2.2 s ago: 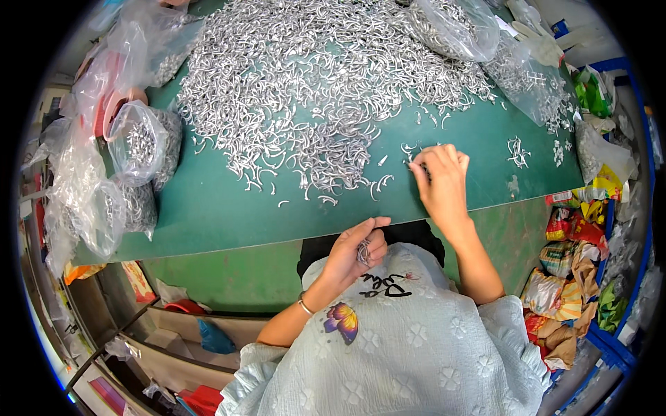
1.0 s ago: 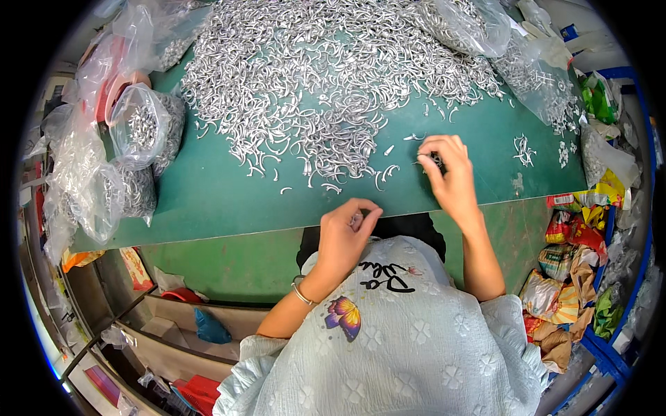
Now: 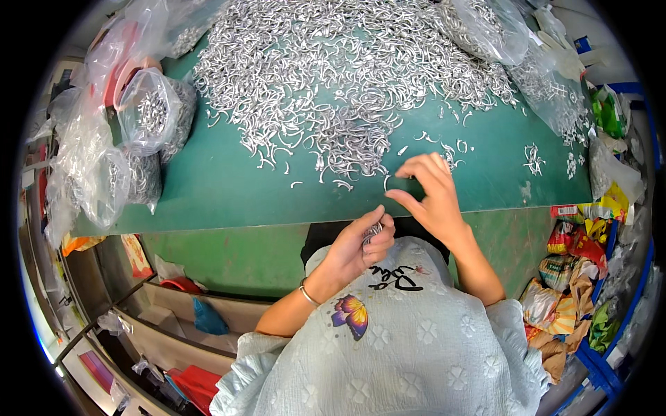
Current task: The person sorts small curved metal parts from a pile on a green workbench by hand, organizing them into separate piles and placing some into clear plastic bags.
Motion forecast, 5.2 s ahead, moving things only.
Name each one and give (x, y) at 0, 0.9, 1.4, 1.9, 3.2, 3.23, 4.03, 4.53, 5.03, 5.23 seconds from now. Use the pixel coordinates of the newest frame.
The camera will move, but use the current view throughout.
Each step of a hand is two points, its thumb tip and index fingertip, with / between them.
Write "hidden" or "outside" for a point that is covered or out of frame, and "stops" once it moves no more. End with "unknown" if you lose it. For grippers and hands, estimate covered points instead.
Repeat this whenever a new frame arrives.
bunch of curved metal parts: (371, 232) (367, 225) (361, 227) (364, 228) (357, 231) (357, 231) (356, 222) (353, 229) (354, 224) (349, 232)
left hand: (376, 207)/(390, 224) (360, 194)/(376, 205) (362, 200)/(368, 223) (368, 203)/(386, 213) (361, 205)/(377, 212) (361, 205)/(377, 212) (347, 189)/(366, 192) (348, 197)/(365, 208) (341, 193)/(361, 196) (346, 199)/(358, 212)
right hand: (393, 193)/(403, 179) (383, 180)/(385, 159) (431, 132)/(432, 119) (413, 165)/(413, 152) (378, 141)/(383, 135) (377, 142)/(384, 137) (373, 187)/(380, 174) (373, 166)/(382, 158) (370, 193)/(370, 179) (360, 167)/(366, 159)

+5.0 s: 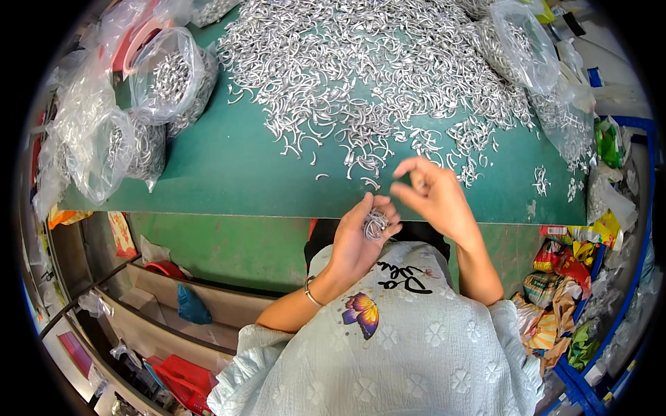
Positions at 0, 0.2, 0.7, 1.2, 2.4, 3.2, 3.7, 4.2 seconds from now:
bunch of curved metal parts: (375, 224) (369, 231) (374, 224) (368, 232) (354, 242) (338, 256) (349, 246) (356, 236)
left hand: (364, 190)/(384, 196) (369, 198)/(381, 213) (365, 194)/(385, 198) (368, 204)/(380, 216) (355, 215)/(362, 231) (338, 229)/(344, 245) (351, 219)/(360, 237) (359, 207)/(368, 226)
right hand: (394, 194)/(397, 181) (386, 167)/(392, 160) (423, 162)/(420, 174) (376, 163)/(380, 154) (449, 184)/(443, 193) (394, 237)/(396, 237) (402, 153)/(405, 157) (410, 146)/(416, 152)

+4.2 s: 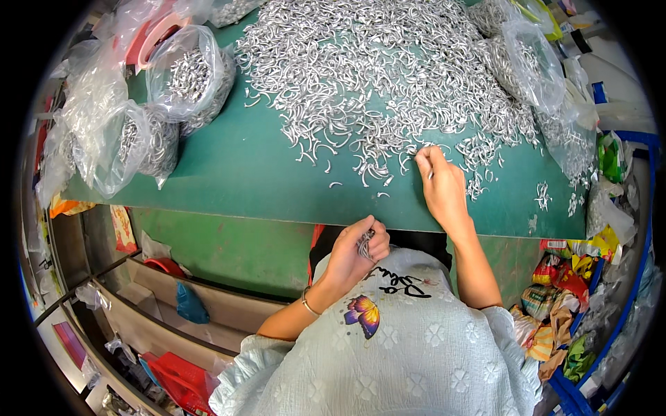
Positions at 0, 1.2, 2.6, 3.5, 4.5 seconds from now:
bunch of curved metal parts: (365, 243) (366, 237) (365, 240) (372, 242) (383, 244)
left hand: (368, 216)/(377, 234) (360, 208)/(379, 217) (361, 210)/(374, 227) (370, 213)/(381, 233) (381, 210)/(400, 223)
right hand: (420, 159)/(425, 164) (384, 174)/(393, 167) (542, 182)/(544, 186) (449, 148)/(449, 139) (421, 166)/(424, 159)

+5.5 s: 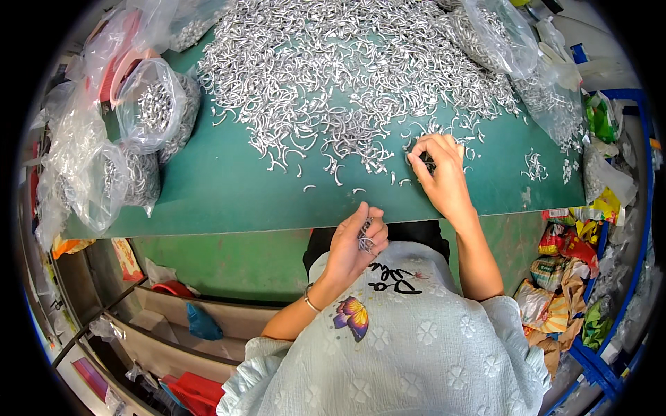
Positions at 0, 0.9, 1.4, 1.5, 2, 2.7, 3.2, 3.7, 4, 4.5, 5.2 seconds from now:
bunch of curved metal parts: (364, 237) (361, 236) (363, 234) (363, 234) (367, 234) (366, 238) (367, 222) (370, 235) (368, 230) (364, 236) (367, 235)
left hand: (361, 203)/(379, 214) (359, 204)/(375, 214) (360, 205)/(380, 212) (359, 206)/(381, 210) (362, 202)/(378, 215) (366, 207)/(385, 213) (358, 197)/(376, 187) (368, 209)/(382, 201) (361, 204)/(378, 196) (355, 202)/(374, 206) (360, 205)/(379, 204)
right hand: (412, 158)/(417, 155) (406, 147)/(406, 155) (416, 146)/(405, 146) (411, 151)/(402, 151) (393, 158)/(397, 151) (382, 146)/(388, 144) (389, 185)/(391, 183) (395, 168)/(407, 163) (410, 178)/(415, 175) (366, 160)/(365, 143) (383, 160)/(386, 152)

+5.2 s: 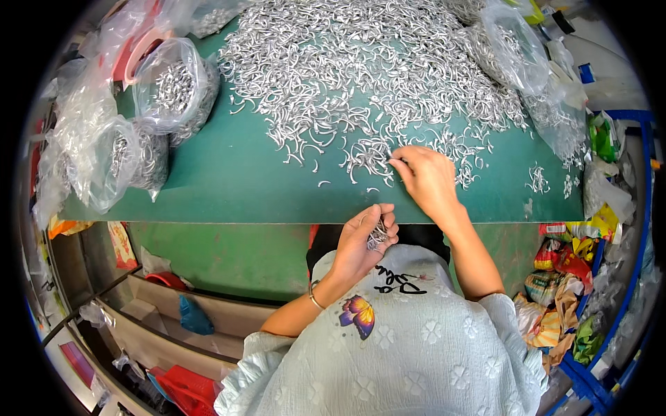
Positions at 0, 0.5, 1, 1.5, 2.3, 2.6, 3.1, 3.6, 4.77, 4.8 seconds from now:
left hand: (372, 204)/(390, 205) (364, 198)/(386, 196) (368, 203)/(383, 214) (366, 205)/(381, 216) (368, 202)/(383, 210) (361, 201)/(379, 204) (361, 203)/(378, 197) (363, 206)/(380, 199) unknown
right hand: (397, 163)/(400, 155) (401, 182)/(394, 171) (427, 148)/(433, 150) (393, 151)/(393, 143) (376, 153)/(383, 147) (404, 168)/(403, 175) (394, 142)/(379, 141) (369, 140)/(374, 131) (382, 152)/(386, 142) (380, 148)/(384, 138)

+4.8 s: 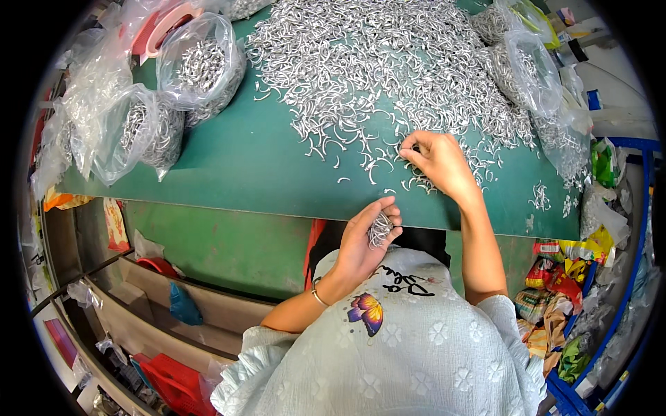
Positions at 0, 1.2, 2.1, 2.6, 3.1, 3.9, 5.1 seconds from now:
right hand: (399, 151)/(403, 142) (382, 140)/(390, 138) (437, 129)/(427, 144) (405, 172)/(407, 157) (424, 176)/(432, 169) (444, 146)/(450, 141) (451, 160)/(459, 157)

